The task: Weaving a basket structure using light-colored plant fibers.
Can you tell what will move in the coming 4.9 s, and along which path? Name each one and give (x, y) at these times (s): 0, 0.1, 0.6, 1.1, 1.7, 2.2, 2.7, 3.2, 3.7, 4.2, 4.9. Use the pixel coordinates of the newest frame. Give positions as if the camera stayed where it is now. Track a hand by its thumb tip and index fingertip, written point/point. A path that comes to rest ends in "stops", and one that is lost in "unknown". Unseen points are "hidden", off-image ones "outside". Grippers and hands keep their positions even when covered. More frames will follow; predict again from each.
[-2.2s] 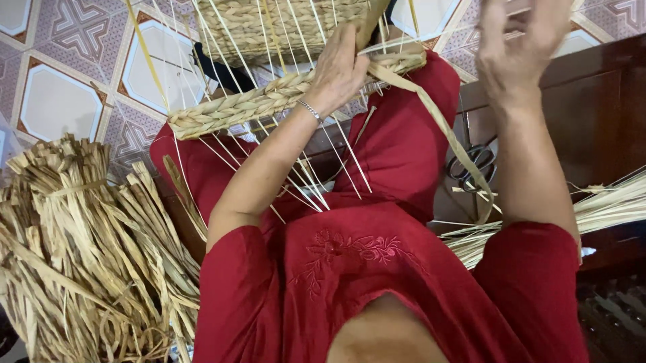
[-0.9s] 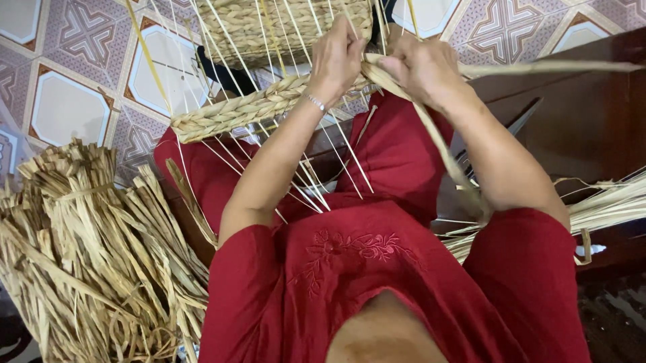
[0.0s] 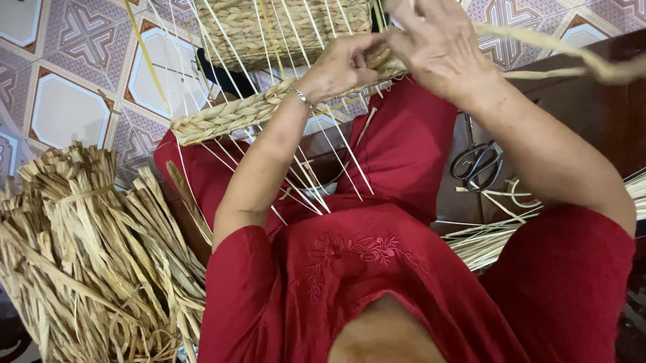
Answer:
flat tan fiber weaving strand: (535, 74) (551, 77) (490, 90) (436, 102) (451, 95) (442, 18) (384, 6) (427, 39) (505, 37) (468, 34) (391, 4)
flat tan fiber weaving strand: (545, 42) (546, 25) (575, 52) (539, 63) (434, 93) (434, 93) (434, 93) (434, 93) (434, 93) (573, 82) (413, 50)
left hand: (376, 76)/(388, 42) (383, 79)/(389, 54) (384, 41)/(381, 42) (376, 42)/(369, 38) (362, 20)/(365, 22) (376, 38)/(362, 7) (377, 37)/(374, 29) (396, 39)/(390, 36) (383, 36)/(376, 19) (406, 55)/(403, 49) (396, 42)/(393, 49)
right hand: (403, 51)/(397, 35) (406, 44)/(406, 30) (406, 44)/(409, 40) (397, 54)/(413, 48) (412, 92)/(414, 53) (421, 30)/(414, 27) (407, 43)/(407, 20) (415, 32)/(422, 27) (417, 43)/(430, 43) (455, 68)/(462, 47) (401, 13)/(393, 6)

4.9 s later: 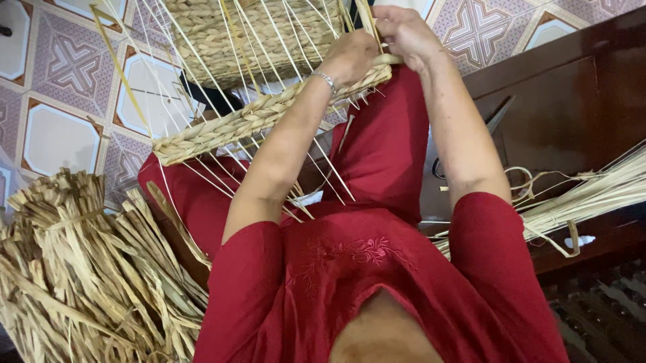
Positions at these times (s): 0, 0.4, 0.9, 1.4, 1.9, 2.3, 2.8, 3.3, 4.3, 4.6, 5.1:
partly woven basket frame with white ribs: (264, 111) (263, 111) (266, 101) (278, 99) (267, 102) (265, 118) (263, 102) (263, 74) (267, 55) (258, 48) (265, 37)
flat tan fiber weaving strand: (365, 18) (381, 5) outside (451, 37) (438, 13) (451, 30) (408, 30) outside outside outside outside
flat tan fiber weaving strand: (389, 59) (392, 51) (401, 53) (416, 52) (447, 64) (447, 64) (447, 64) (447, 64) (447, 64) outside outside
large bundle of thin white reeds: (575, 204) (575, 204) (575, 204) (575, 204) (575, 204) (575, 204) (575, 204) (575, 204) (575, 204) (575, 204) (634, 204)
left hand: (374, 53)/(371, 59) (370, 48)/(366, 47) (374, 50)/(377, 43) (179, 66)/(173, 48) (137, 114)/(147, 117) (145, 127)/(154, 126) (141, 117)/(142, 120) (304, 55)/(310, 45) (354, 8)/(353, 0) outside outside
right hand: (376, 26)/(368, 20) (396, 15)/(392, 25) (424, 9)/(413, 23) (460, 28)/(449, 20) (378, 35)/(384, 37) (379, 55)/(385, 55) (377, 43)/(381, 45) (367, 21)/(369, 15) (395, 10)/outside (539, 86)/(580, 83) (580, 145)/(594, 141)

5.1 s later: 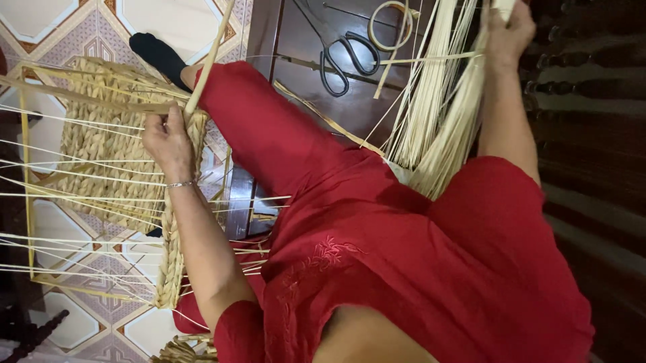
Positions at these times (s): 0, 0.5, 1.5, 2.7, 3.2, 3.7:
flat tan fiber weaving strand: (86, 99) (77, 99) (71, 104) (70, 107) (66, 112) (68, 105)
flat tan fiber weaving strand: (212, 55) (210, 50) (205, 36) (215, 38) (204, 44) (202, 43)
large bundle of thin white reeds: (459, 106) (450, 105) (470, 98) (430, 84) (433, 106) (436, 134)
left hand: (175, 105)/(176, 109) (174, 108)/(175, 108) (166, 103)/(164, 98) (175, 109)/(169, 105) (168, 110)/(165, 106) (167, 103)/(164, 99)
right hand: (494, 11)/outside (462, 15)/outside (515, 25)/outside (444, 8)/(460, 2) unknown

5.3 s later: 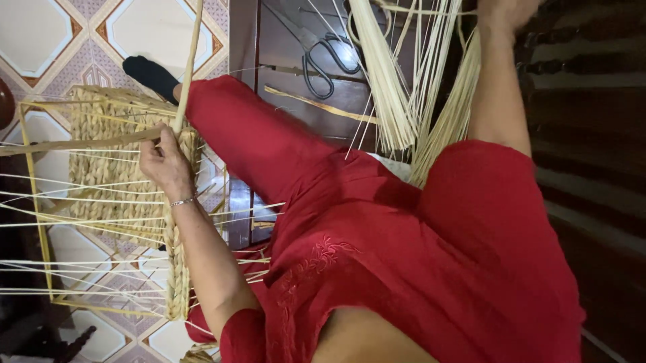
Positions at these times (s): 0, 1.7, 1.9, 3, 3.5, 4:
partly woven basket frame with white ribs: (151, 210) (165, 213) (170, 211) (169, 208) (186, 223) (199, 213)
flat tan fiber weaving strand: (81, 143) (100, 153) (111, 151) (110, 148) (125, 116) (214, 107)
flat tan fiber weaving strand: (191, 61) (200, 74) (211, 79) (206, 79) (224, 99) (236, 80)
large bundle of thin white reeds: hidden (444, 105) (433, 129) stops
thin white reed strip: hidden hidden hidden hidden (346, 73) (269, 120)
left hand: (165, 129)/(162, 124) (182, 137)/(181, 133) (191, 139)/(189, 135) (196, 138)/(194, 134) (220, 136)/(218, 139) (245, 113)/(247, 119)

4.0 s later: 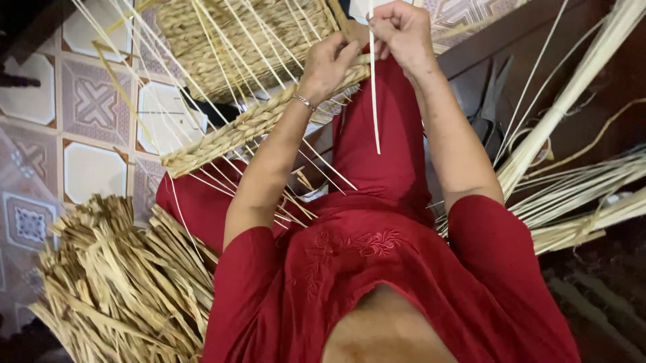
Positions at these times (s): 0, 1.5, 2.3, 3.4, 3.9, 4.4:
partly woven basket frame with white ribs: (257, 116) (222, 127) stops
flat tan fiber weaving strand: (338, 15) (361, 15) hidden hidden hidden hidden
thin white reed strip: (372, 71) (248, 73) (284, 101) (258, 106) (302, 74) (292, 98)
left hand: (356, 44)/(349, 50) (321, 77)/(322, 83) (346, 66)/(345, 61) (312, 42)/(297, 11) (282, 37)/(287, 42) (331, 48)/(330, 38)
right hand: (372, 20)/(370, 19) (362, 55)/(363, 53) (377, 54)/(376, 53) (397, 44)/(395, 46) (404, 42)/(404, 42) (354, 60)/(348, 39)

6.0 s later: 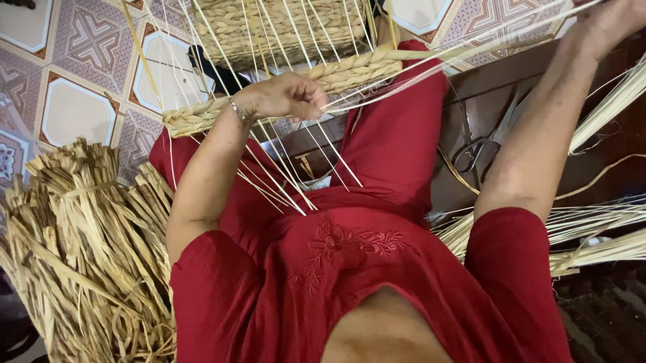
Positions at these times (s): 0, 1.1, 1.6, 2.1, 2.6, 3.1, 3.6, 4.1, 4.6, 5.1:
partly woven basket frame with white ribs: (273, 86) (273, 86) (273, 86) (273, 86) (273, 86) (273, 86) (316, 74) (309, 76) (294, 72) (290, 74)
flat tan fiber weaving strand: hidden hidden hidden hidden hidden hidden hidden (427, 13) (427, 1) outside
thin white reed strip: (464, 55) (506, 33) (569, 70) (570, 132) (596, 129) stops
thin white reed strip: (454, 45) (391, 67) (392, 78) (392, 90) (393, 102) (566, 96) (487, 106) (421, 115) (424, 126) (416, 127)
left hand: (319, 116)/(320, 114) (338, 65)/(335, 69) (342, 45)/(336, 44) (330, 87)/(331, 84) (323, 146)/(324, 144) (344, 33)/(355, 30) (413, 51)/(416, 32) (396, 33)/(400, 28) (391, 32)/(393, 20) (414, 13)/(405, 16)

